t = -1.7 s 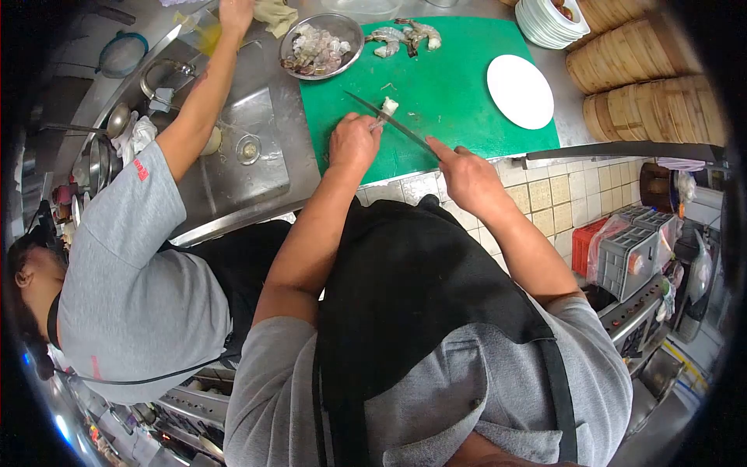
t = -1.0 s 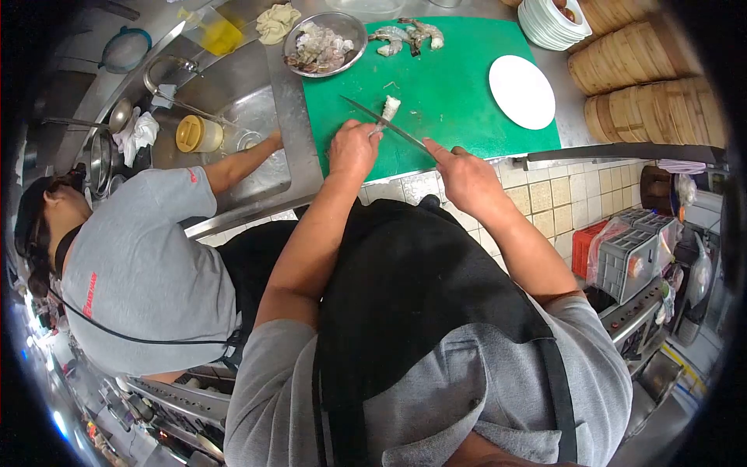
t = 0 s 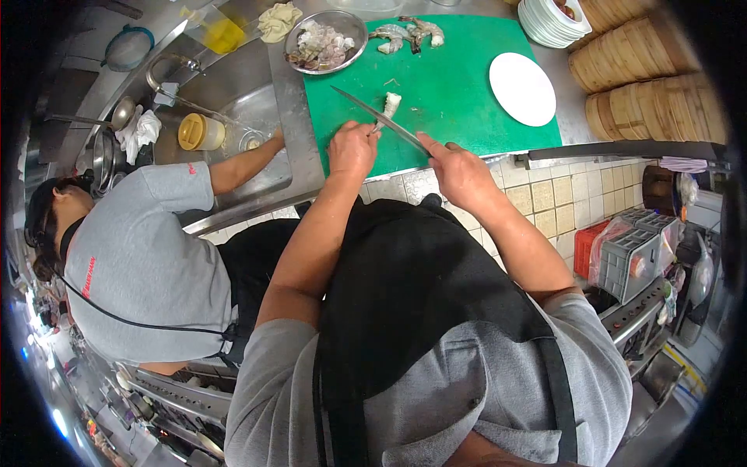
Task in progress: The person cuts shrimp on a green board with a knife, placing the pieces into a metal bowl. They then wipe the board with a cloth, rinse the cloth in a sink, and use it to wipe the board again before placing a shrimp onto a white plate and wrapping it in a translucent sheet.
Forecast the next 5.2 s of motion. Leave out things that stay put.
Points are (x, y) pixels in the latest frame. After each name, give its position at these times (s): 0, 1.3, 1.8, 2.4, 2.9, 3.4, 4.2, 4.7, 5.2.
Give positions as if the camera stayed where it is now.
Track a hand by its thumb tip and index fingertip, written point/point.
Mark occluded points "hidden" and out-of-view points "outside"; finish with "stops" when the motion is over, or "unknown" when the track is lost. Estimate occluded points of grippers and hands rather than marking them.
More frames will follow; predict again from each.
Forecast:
large kitchen knife: (388, 121) (493, 150) (478, 145) (465, 146) (465, 139) (454, 160) (455, 165) (457, 162) (465, 160)
raw peeled shrimp: (392, 46) (394, 42) (404, 80) (403, 83) (404, 84) (400, 91) (398, 92) (395, 101) (377, 116)
left hand: (376, 135)/(372, 128) (399, 59)/(398, 46) (407, 81)/(386, 69) (405, 91)/(390, 86) (404, 90)/(398, 79) (401, 89)/(392, 84) (396, 88)/(387, 85) (399, 90)/(385, 82) (370, 103)/(353, 103)
right hand: (434, 163)/(422, 134) (513, 198)/(516, 176) (497, 187)/(497, 160) (487, 183)/(484, 154) (487, 174)/(481, 146) (480, 195)/(472, 169) (485, 203)/(477, 176) (482, 202)/(475, 173) (489, 200)/(483, 170)

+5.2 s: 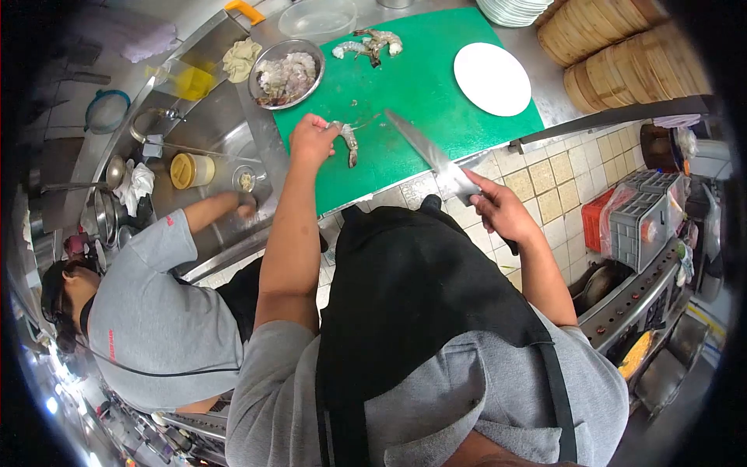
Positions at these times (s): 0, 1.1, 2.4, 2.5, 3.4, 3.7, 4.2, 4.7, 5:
large kitchen knife: (441, 167) (391, 168) (401, 145) (408, 143) (386, 129) (382, 132) (374, 131) (375, 144) (372, 144)
raw peeled shrimp: (349, 138) (323, 152) (360, 126) stops
left hand: (340, 126)/(324, 128) (314, 140)/(304, 141) (347, 143)/(353, 130) (348, 142)/(352, 129) unknown
right hand: (472, 203)/(462, 173) (440, 202)/(424, 173) (452, 185)/(434, 154) (460, 185)/(443, 155) (437, 174)/(417, 142) (433, 170)/(413, 142) (426, 166)/(405, 138) (430, 176)/(407, 148) (432, 177)/(405, 150)

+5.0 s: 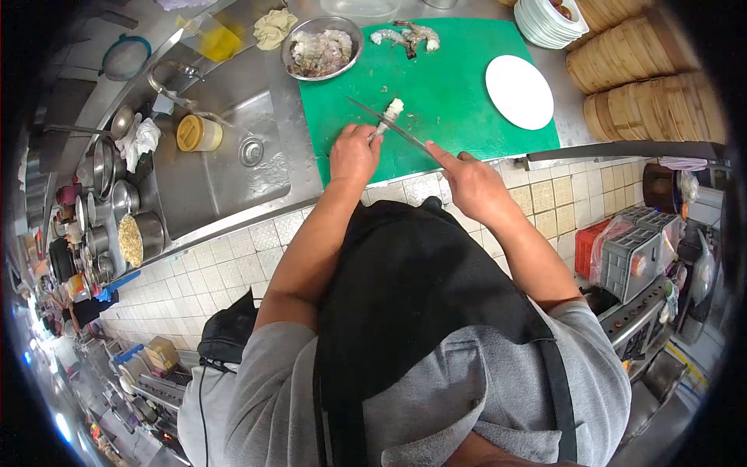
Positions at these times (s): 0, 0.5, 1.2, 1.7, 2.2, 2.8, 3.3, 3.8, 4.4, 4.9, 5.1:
large kitchen knife: (400, 131) (392, 126) (388, 129) (414, 120) (496, 149) (501, 167) (436, 148) (428, 144) (425, 169) (446, 151) (434, 160)
raw peeled shrimp: (386, 34) (386, 34) (386, 34) (386, 34) (386, 34) (384, 56) (360, 101) (359, 107) (359, 107) (368, 105) (362, 110)
left hand: (378, 137)/(374, 129) (378, 139)/(372, 132) (377, 140)/(370, 136) (374, 127)/(365, 123) (376, 47)/(367, 33) (395, 74)/(393, 68) (362, 103)/(349, 103) (361, 101)/(352, 94) (361, 100)/(355, 98) (368, 116)/(364, 104) (363, 112)/(351, 108)
right hand: (455, 173)/(432, 142) (439, 167)/(422, 136) (433, 169)/(416, 139) (458, 170)/(447, 135) (513, 198)/(515, 168) (515, 215)/(518, 186) (466, 186)/(458, 155) (458, 177)/(447, 148) (457, 199)/(443, 171) (475, 197)/(468, 162) (468, 200)/(459, 167)

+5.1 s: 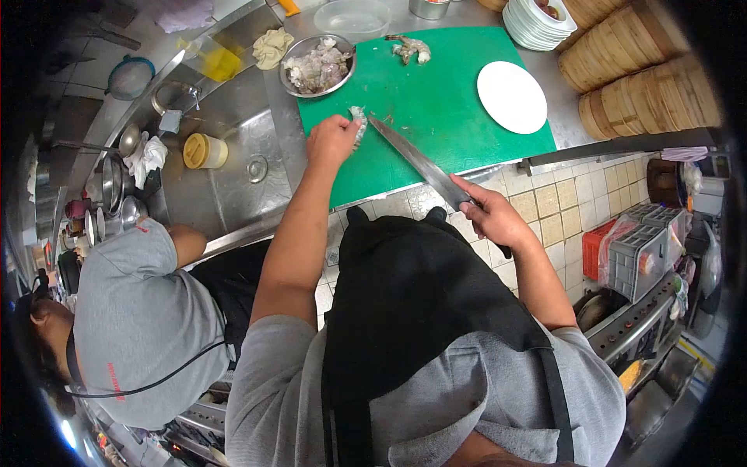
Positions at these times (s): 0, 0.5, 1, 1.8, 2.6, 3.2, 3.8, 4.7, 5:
large kitchen knife: (428, 170) (422, 181) (436, 159) (409, 140) (390, 135) (380, 140) (372, 143) (475, 147) (481, 169)
raw peeled shrimp: (358, 125) (355, 131) (369, 126) (379, 129) (378, 131) (377, 129) (376, 129) (327, 62) hidden
left hand: (360, 127)/(348, 124) (349, 124)/(342, 132) (369, 140)/(362, 128) (373, 143)/(368, 134) (374, 145)/(366, 138) (368, 152)/(363, 145) (366, 154)/(360, 151) (339, 67)/(325, 54) (415, 52)/(406, 45)
right hand: (463, 208)/(453, 176) (459, 216)/(445, 187) (468, 205)/(459, 173) (456, 183)/(438, 152) (445, 178)/(421, 146) (441, 180)/(412, 149) (431, 180)/(404, 152) (500, 199)/(499, 166) (504, 225)/(505, 194)

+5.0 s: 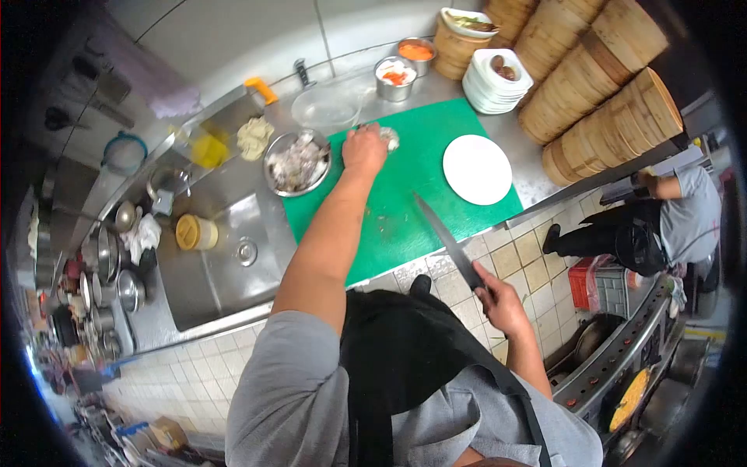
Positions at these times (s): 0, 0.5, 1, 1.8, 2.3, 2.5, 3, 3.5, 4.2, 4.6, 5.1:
large kitchen knife: (452, 248) (460, 244) (400, 248) (399, 246) (401, 269) (403, 276) (415, 255) (407, 260) (387, 269) (386, 270) (378, 273)
raw peeled shrimp: (376, 138) (366, 179) (332, 216) (333, 215) (332, 219) (334, 220) (341, 220) (328, 241) (322, 238) (309, 241) (305, 240)
left hand: (384, 140)/(376, 134) (357, 185)/(360, 178) (335, 215)/(323, 215) (333, 218)/(327, 211) (331, 215)/(323, 213) (331, 215)/(322, 213) (346, 231)/(335, 215) (321, 238)/(304, 233) (329, 245)/(310, 233) (315, 252)/(301, 238) (313, 251)/(305, 251)
right hand: (478, 294)/(476, 266) (481, 288)/(480, 260) (431, 274)/(418, 249) (431, 267)/(416, 243) (433, 289)/(418, 266) (437, 296)/(421, 274) (449, 284)/(437, 257) (443, 291)/(430, 265) (424, 293)/(409, 271) (424, 294)/(408, 271) (414, 293)/(397, 270)

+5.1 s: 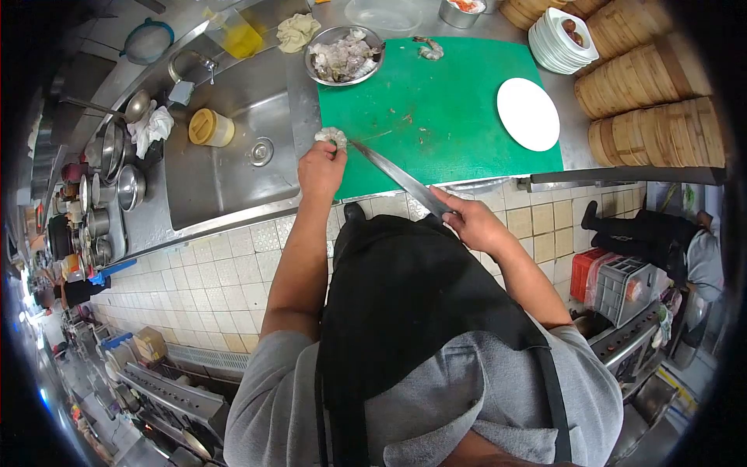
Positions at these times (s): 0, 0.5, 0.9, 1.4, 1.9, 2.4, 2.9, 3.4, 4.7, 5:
large kitchen knife: (411, 186) (409, 185) (401, 173) (382, 176) (455, 145) (430, 159) (433, 160) (410, 135) (394, 142) (388, 139)
raw peeled shrimp: (335, 138) (328, 149) (323, 150) (319, 148) (350, 130) (387, 142) stops
left hand: (341, 151)/(332, 150) (329, 150)/(322, 153) (328, 157)/(320, 156) (326, 157)/(320, 155) (345, 149)/(347, 141) (368, 148)/(374, 136) (377, 143)/(373, 138) (380, 146)/(377, 141) (378, 155)/(372, 147) (379, 157)/(372, 149)
right hand: (445, 217)/(432, 187) (444, 219)/(432, 188) (444, 212)/(430, 179) (433, 212)/(412, 183) (481, 193)/(475, 157) (470, 205)/(460, 171) (473, 207)/(460, 174) (462, 189)/(441, 154) (446, 187)/(425, 158) (444, 183)/(420, 152)

